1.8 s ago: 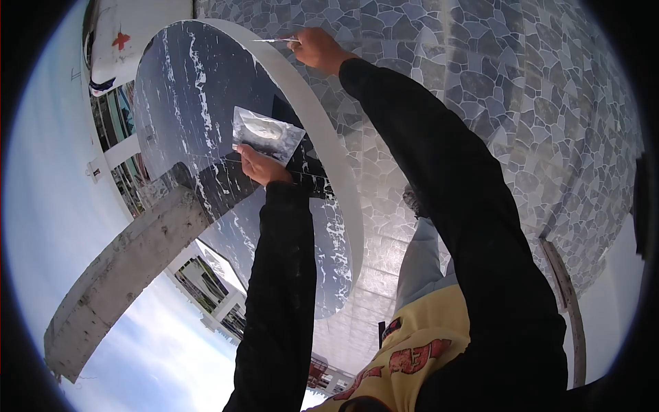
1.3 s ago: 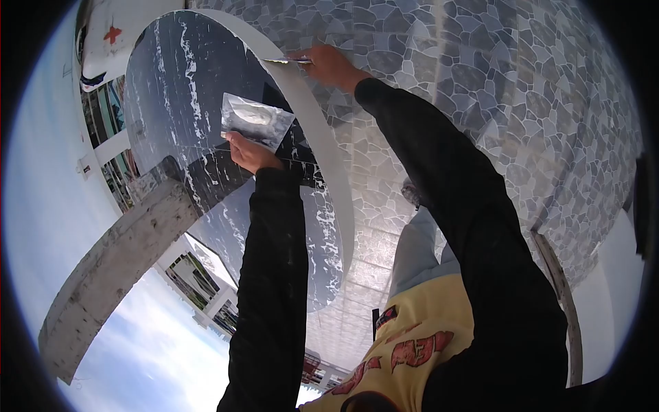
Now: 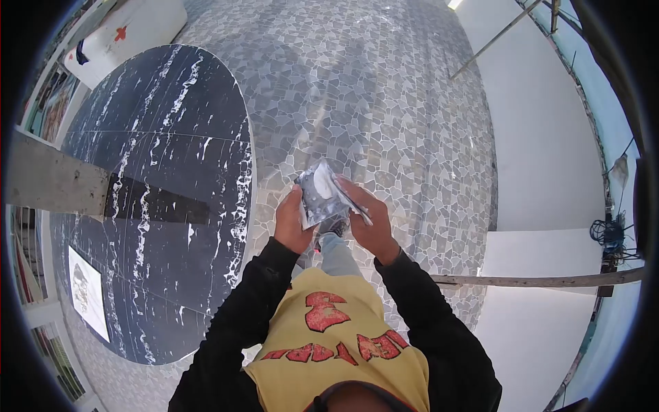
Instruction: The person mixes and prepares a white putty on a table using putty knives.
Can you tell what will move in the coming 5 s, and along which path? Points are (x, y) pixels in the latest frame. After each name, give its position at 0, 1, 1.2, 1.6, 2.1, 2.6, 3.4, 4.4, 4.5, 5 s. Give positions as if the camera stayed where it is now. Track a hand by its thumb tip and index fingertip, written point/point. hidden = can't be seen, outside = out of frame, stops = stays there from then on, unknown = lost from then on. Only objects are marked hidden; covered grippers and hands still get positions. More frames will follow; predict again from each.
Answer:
wide metal putty knife: (320, 196) (405, 212) (423, 205) (407, 204) (400, 195) (431, 227) (374, 231) (406, 237) (443, 254) (382, 255)
wide metal putty knife: (347, 198) (424, 156) (453, 183) (449, 161) (432, 182) (448, 210) (465, 216) (434, 225) (453, 229) (482, 201)
left hand: (295, 186)/(315, 181) (382, 216)/(396, 208) (396, 211)/(408, 206) (382, 205)/(392, 185) (376, 197)/(377, 173) (422, 242)/(423, 218) (366, 248)/(375, 238) (397, 271)/(386, 243) (441, 271)/(441, 259) (369, 266)/(360, 249)
right hand: (352, 209)/(344, 182) (429, 181)/(422, 156) (450, 201)/(448, 177) (458, 168)/(454, 164) (439, 186)/(433, 181) (453, 223)/(452, 211) (477, 228)/(471, 208) (444, 233)/(447, 224) (451, 246)/(459, 230) (489, 209)/(483, 198)

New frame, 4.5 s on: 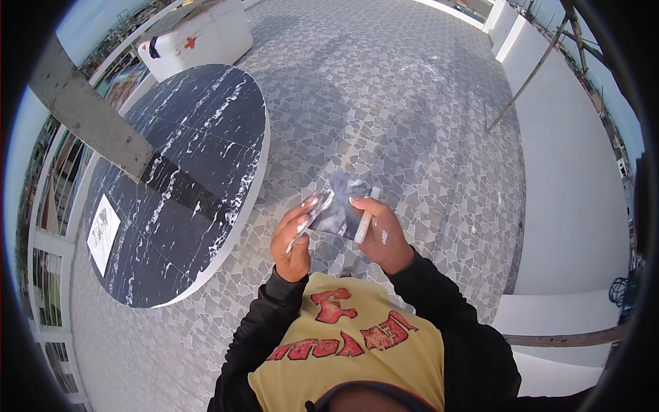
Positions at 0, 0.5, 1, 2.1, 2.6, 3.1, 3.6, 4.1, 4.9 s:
wide metal putty knife: (312, 216) (298, 233) (253, 217) (203, 224) (227, 166) (231, 163) stops
wide metal putty knife: (345, 207) (360, 173) (305, 201) (221, 222) (294, 173) (277, 144) (271, 145) (265, 158) (267, 157)
left hand: (308, 232)/(310, 221) (280, 236)/(280, 221) (233, 212)/(244, 194) (198, 206)/(212, 205) (216, 158)/(224, 161) (222, 152)/(225, 159) stops
right hand: (347, 228)/(348, 207) (372, 183)/(364, 172) (315, 213)/(298, 190) (230, 237)/(214, 226) (296, 174)/(298, 170) (279, 150)/(278, 149) (274, 152)/(272, 144) (267, 165)/(267, 153) (268, 164)/(269, 154)

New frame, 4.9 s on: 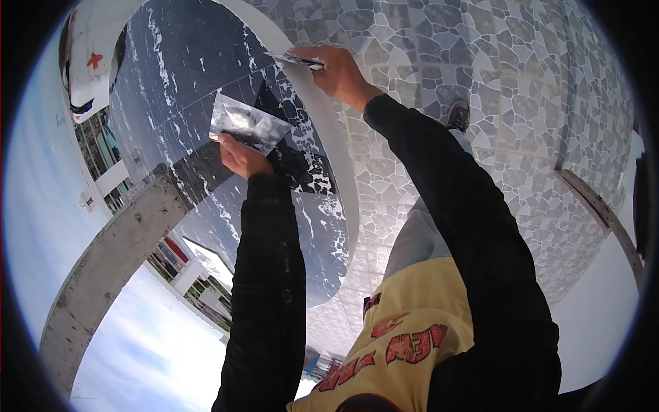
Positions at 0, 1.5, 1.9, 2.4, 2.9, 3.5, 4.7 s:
wide metal putty knife: (295, 60) (321, 51) (283, 50) (279, 28) (310, 82) (303, 54) (326, 103)
right hand: (308, 70)/(292, 52) (327, 60)/(312, 48) (302, 58)/(281, 41) (293, 36)/(275, 22) (328, 95)/(306, 73) (320, 63)/(303, 46) (337, 120)/(322, 94)

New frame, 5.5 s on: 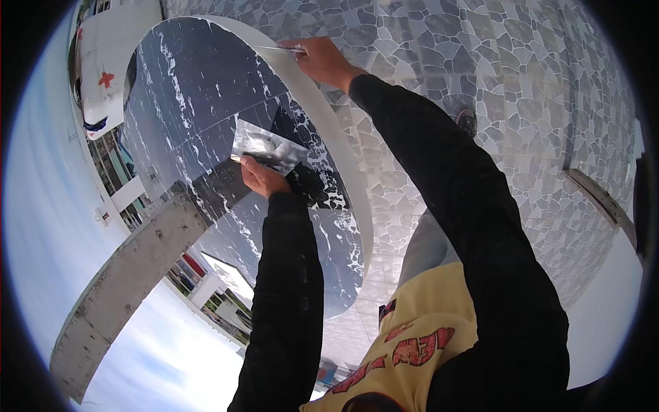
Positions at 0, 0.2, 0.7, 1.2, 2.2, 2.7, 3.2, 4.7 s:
wide metal putty knife: (281, 48) (283, 65) (282, 39) (279, 37) (331, 127) (352, 124) (329, 132) (357, 169)
right hand: (298, 55)/(279, 43) (298, 74)/(278, 59) (303, 54)/(285, 44) (299, 44)/(276, 36) (351, 135)/(325, 116) (364, 135)/(344, 119) (345, 141)/(323, 123) (370, 174)/(354, 162)

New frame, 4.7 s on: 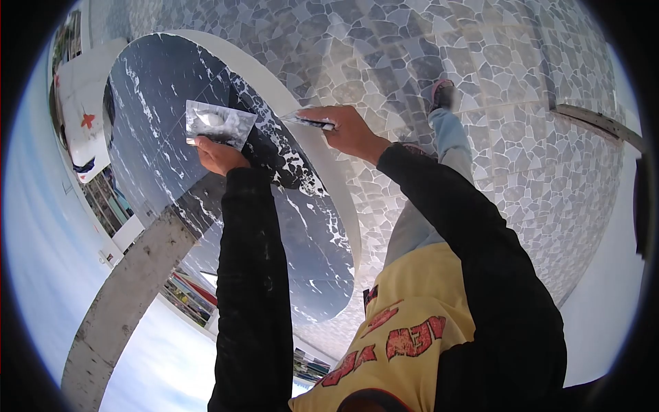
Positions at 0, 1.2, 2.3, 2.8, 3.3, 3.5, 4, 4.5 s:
wide metal putty knife: (307, 122) (306, 132) (231, 63) (251, 34) (234, 52) (249, 40) (213, 27) (229, 43)
right hand: (323, 126)/(300, 114) (318, 132)/(298, 118) (243, 69)/(220, 54) (263, 37)/(251, 30) (249, 53)/(227, 47) (260, 48)/(243, 43) (222, 28)/(210, 24) (250, 44)/(226, 42)

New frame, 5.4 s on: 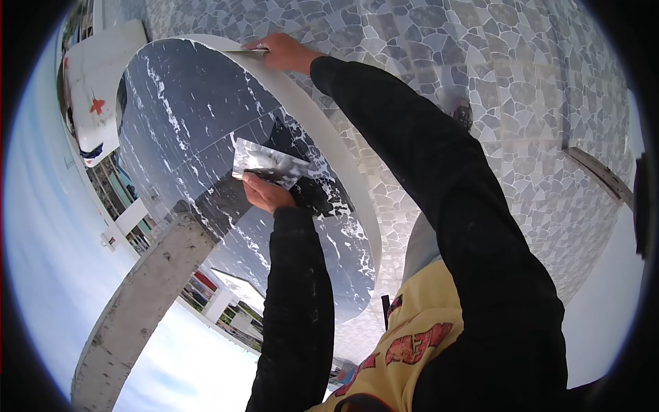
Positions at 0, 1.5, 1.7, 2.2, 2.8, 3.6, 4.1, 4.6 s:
wide metal putty knife: (245, 51) (359, 144) (343, 154) (376, 184) (377, 192) (351, 192) (332, 139) (366, 130)
right hand: (270, 57)/(245, 47) (370, 152)/(350, 134) (362, 165)/(341, 143) (387, 197)/(368, 176) (386, 200)/(370, 185) (370, 201)/(350, 184) (357, 152)/(332, 132) (383, 142)/(369, 127)

